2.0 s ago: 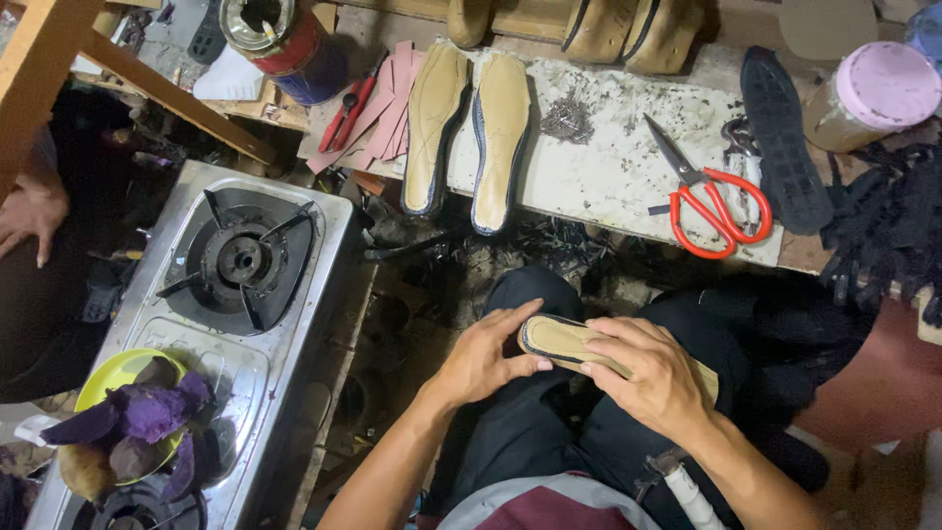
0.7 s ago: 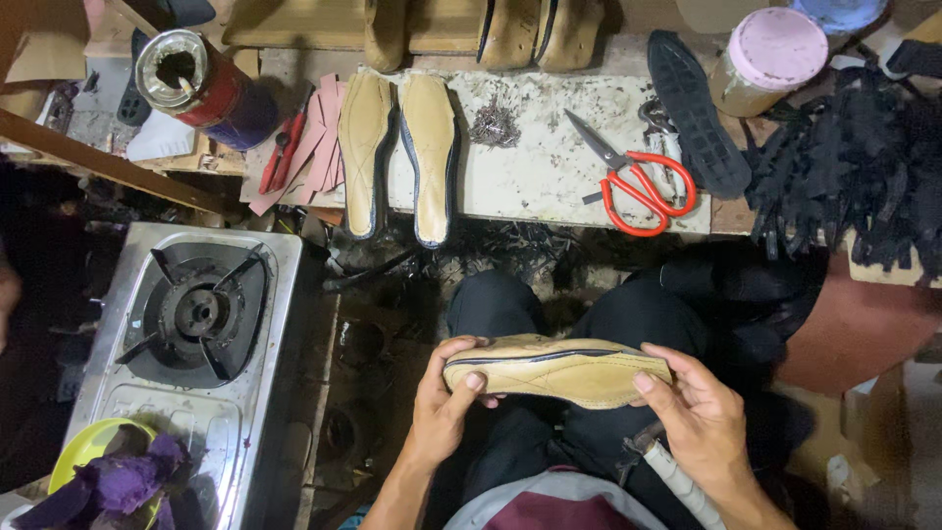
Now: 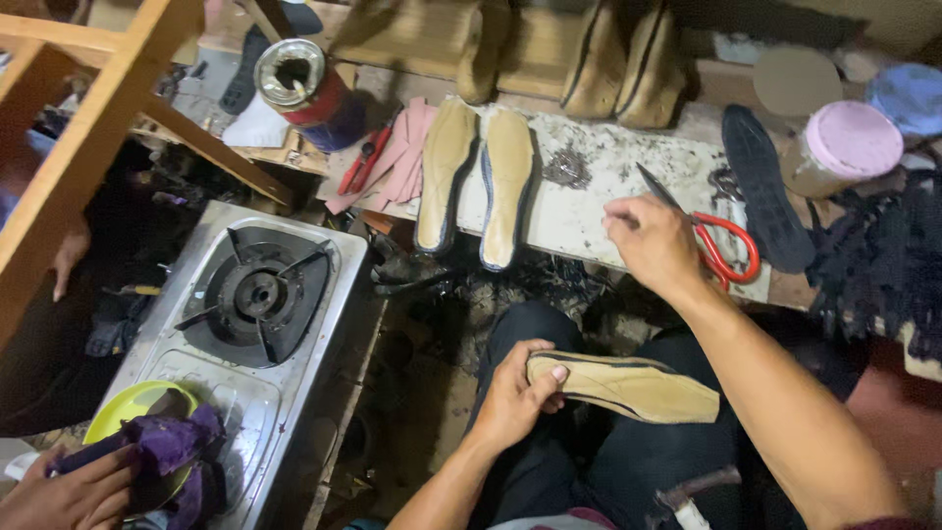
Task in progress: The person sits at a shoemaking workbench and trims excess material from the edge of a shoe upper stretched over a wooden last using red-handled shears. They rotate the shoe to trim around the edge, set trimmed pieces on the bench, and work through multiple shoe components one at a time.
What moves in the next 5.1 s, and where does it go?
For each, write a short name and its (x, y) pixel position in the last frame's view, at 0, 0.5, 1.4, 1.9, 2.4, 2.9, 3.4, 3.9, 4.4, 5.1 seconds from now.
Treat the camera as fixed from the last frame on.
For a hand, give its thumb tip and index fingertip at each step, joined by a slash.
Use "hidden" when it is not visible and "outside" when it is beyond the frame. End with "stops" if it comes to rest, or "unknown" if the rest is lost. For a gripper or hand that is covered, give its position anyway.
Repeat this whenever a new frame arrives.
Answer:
tan insole with black edging: (626, 389) (624, 383) (610, 383) (671, 375) (678, 376) (625, 376) (640, 373) (625, 370) (630, 376) (640, 411)
wooden shoe last: (606, 400) (602, 397) (604, 396) (603, 395) (602, 394) (601, 392) (587, 388) (597, 390) (594, 387) (628, 382)
hammer with white-wrapped handle: (689, 503) (689, 503) (689, 503) (689, 503) (689, 503) (699, 516) (624, 411) (651, 413) (628, 428) outside
left hand: (561, 369)/(554, 349) (562, 366)/(553, 347) (566, 357)/(558, 339) (559, 352)/(553, 334) (557, 361)/(553, 334) (567, 350)/(553, 333) (566, 351)/(553, 332) (563, 352)/(555, 336) (555, 359)/(551, 336) (565, 396)/(557, 371)
right hand: (612, 221)/(612, 208) (595, 171)/(586, 157) (570, 337)/(566, 335) (549, 355)/(554, 347) (538, 352)/(550, 349) (679, 516)/(684, 487) (621, 463)/(639, 404) (632, 449)/(637, 396) (597, 449)/(600, 430) outside/(748, 506)

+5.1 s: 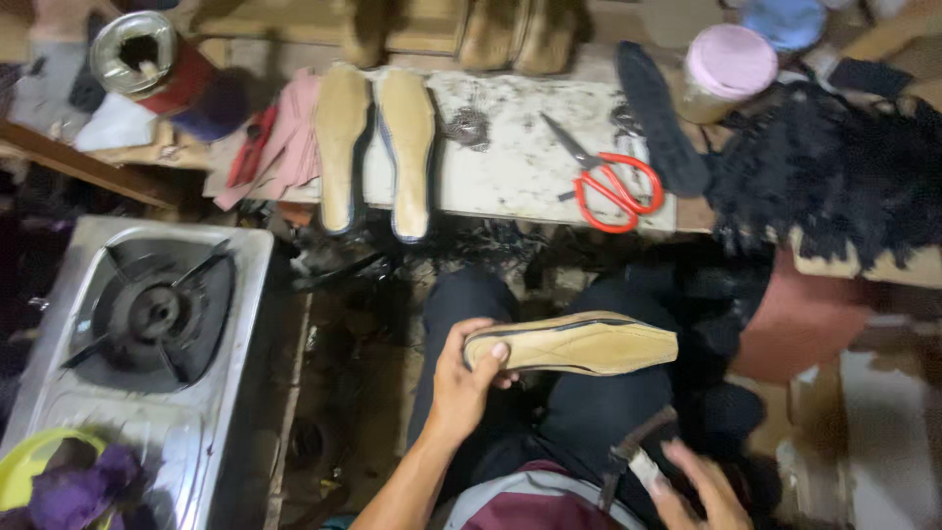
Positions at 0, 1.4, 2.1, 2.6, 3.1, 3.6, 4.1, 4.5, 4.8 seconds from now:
tan insole with black edging: (574, 347) (520, 395) (518, 373) (521, 365) (522, 369) (552, 390) stops
wooden shoe last: (559, 322) (539, 410) (539, 378) (540, 374) (542, 371) hidden hidden hidden hidden
left hand: (502, 348)/(493, 326) (513, 347)/(519, 337) (509, 330)/(517, 322) (513, 325)/(519, 320) (516, 327)/(522, 320) (571, 337)/(570, 322) (576, 358)/(578, 339) (575, 361)/(578, 338) (567, 362)/(575, 354)
right hand: (661, 455)/(681, 412) (554, 337)/(555, 307) (492, 111)/(491, 99) (463, 107)/(462, 102) (490, 111)/(492, 110) (608, 309)/(595, 301) (597, 357)/(597, 345) (582, 355)/(585, 343) (586, 365)/(593, 354)

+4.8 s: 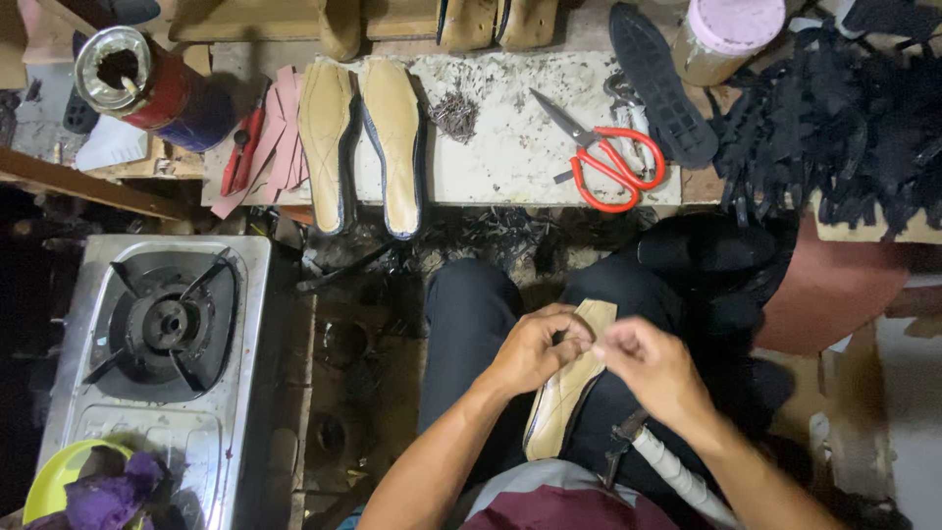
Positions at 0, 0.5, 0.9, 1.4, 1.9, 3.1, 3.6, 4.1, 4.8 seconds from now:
tan insole with black edging: (565, 383) (568, 383) (563, 380) (564, 381) (563, 379) (499, 309) (464, 306) (483, 329) (498, 342)
wooden shoe last: hidden hidden hidden hidden hidden (504, 390) (492, 395) (512, 418) (521, 430)
red-handled shears: (601, 153) (601, 153) (601, 153) (601, 153) (601, 153) (591, 138) (610, 314) (575, 411) (585, 410)
hammer with white-wrapped handle: (656, 453) (666, 439) (648, 390) (641, 388) (678, 422) (671, 449) stops
left hand: (579, 349)/(586, 340) (581, 350)/(585, 345) (582, 355)/(581, 335) (586, 355)/(575, 318) (584, 356)/(575, 318) (501, 348)/(507, 329) (461, 334)/(470, 319) (477, 359)/(490, 343) (493, 375)/(505, 355)
right hand: (599, 349)/(606, 338) (661, 464)/(678, 413) (641, 416)/(646, 391) (640, 414)/(641, 400) (648, 431)/(646, 410) (613, 179)/(603, 133) (581, 348)/(598, 331) (566, 430)/(583, 403) (571, 425)/(584, 395)

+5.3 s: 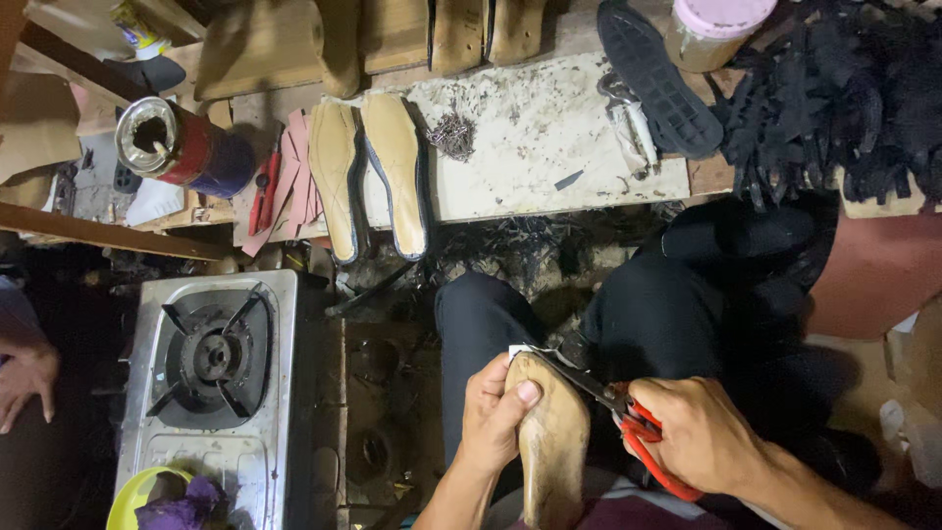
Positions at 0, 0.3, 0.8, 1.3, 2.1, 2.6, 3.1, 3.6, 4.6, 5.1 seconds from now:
tan insole with black edging: (523, 349) (530, 346) (640, 304) (550, 323) (504, 351) (504, 337) (514, 347) hidden hidden (570, 288)
wooden shoe last: (551, 439) (554, 435) (557, 395) (438, 333) (429, 376) (412, 350) (423, 356) (464, 347) (568, 390) (571, 330)
red-handled shears: (624, 412) (631, 385) (707, 306) (621, 400) (619, 431) (618, 411) (593, 418) (593, 229) (587, 148) (587, 148)
left hand: (530, 385)/(543, 366) (538, 380)/(551, 359) (551, 375)/(564, 324) (514, 355)/(505, 322) (513, 413)/(506, 375) (480, 380)/(474, 344) (490, 387)/(488, 349) (534, 387)/(522, 359) (522, 436)/(500, 326) (559, 413)/(522, 315)
right hand: (626, 426)/(634, 408) (606, 409)/(634, 391) (655, 324)/(645, 327) (598, 425)/(622, 403) (624, 447)/(638, 428) (601, 440)/(613, 411) (587, 430)/(601, 410) (589, 244)/(622, 237) (588, 443)/(549, 335) (596, 382)/(571, 318)

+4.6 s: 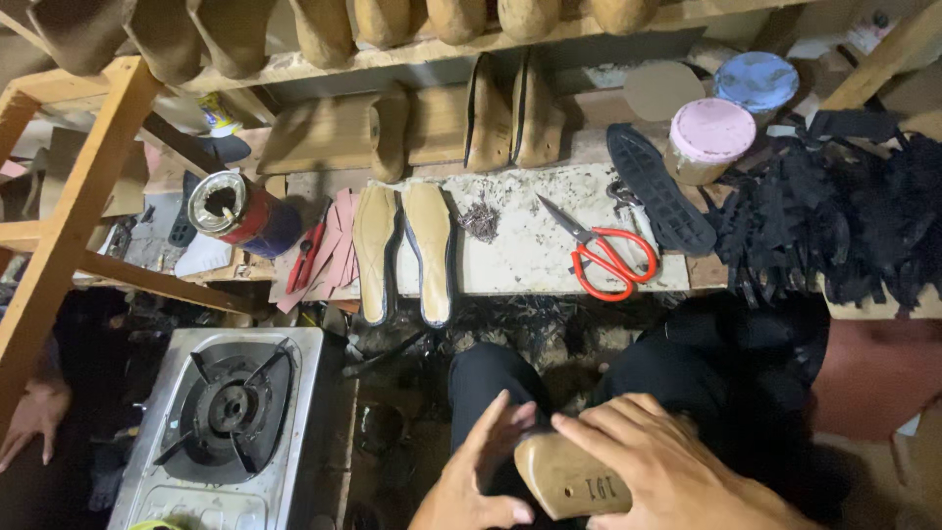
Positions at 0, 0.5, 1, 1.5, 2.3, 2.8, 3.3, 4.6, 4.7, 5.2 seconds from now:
tan insole with black edging: hidden (579, 370) (399, 114) (418, 109) (415, 125) stops
wooden shoe last: (577, 471) (581, 411) (421, 131) (435, 122) stops
wooden shoe last: (389, 132) (389, 132) (389, 132) (389, 132) (362, 129) (561, 390) (584, 414) (574, 422) stops
tan insole with black edging: (428, 250) (428, 250) (428, 250) (428, 250) (428, 250) (428, 250) (428, 250) (448, 262) (542, 346) (654, 403)
left hand: (531, 516)/(511, 402) (567, 496)/(534, 393) (441, 182)/(379, 136) (447, 152)/(413, 124) (354, 129)/(360, 148) (497, 398)/(510, 402) (484, 381)/(473, 369) (445, 349)/(425, 314) (489, 429)/(490, 384) (550, 473)/(556, 409)
right hand: (596, 529)/(559, 415) (603, 466)/(580, 400) (636, 463)/(631, 426) (639, 463)/(639, 443) (640, 455)/(642, 438) (666, 426)/(683, 382) (631, 415)/(639, 372) (635, 439)/(638, 390) (629, 453)/(632, 422) (649, 438)/(644, 397)

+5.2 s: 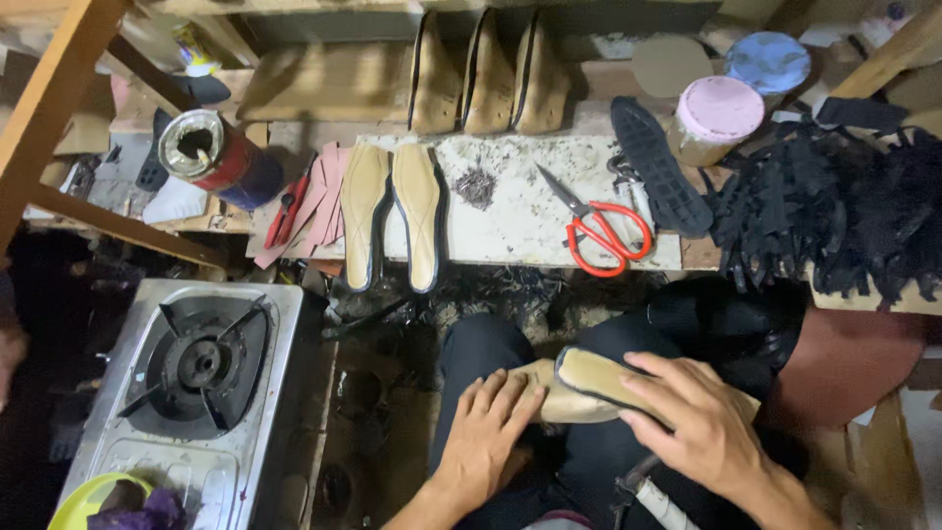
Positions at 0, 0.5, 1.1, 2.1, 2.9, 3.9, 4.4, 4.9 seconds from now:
wooden shoe last: (552, 397) (496, 372) (489, 376) (524, 393) (522, 387) (587, 424) (540, 359) (547, 359)
tan insole with black edging: (640, 386) (577, 372) (565, 369) (547, 424) (548, 408) (548, 390) (549, 381) (555, 377)
left hand: (528, 447)/(539, 386) (517, 400)/(505, 343) (516, 404)/(501, 340) (463, 426)/(456, 395) (470, 413)/(466, 386) (549, 483)/(545, 480) (503, 381)/(495, 361) (513, 379)/(500, 355)
right hand: (629, 419)/(628, 378) (568, 400)/(558, 370) (558, 400)/(545, 372) (622, 430)/(629, 385) (619, 403)/(622, 371) (678, 418)/(665, 381) (577, 419)/(576, 382) (573, 410)/(567, 376)

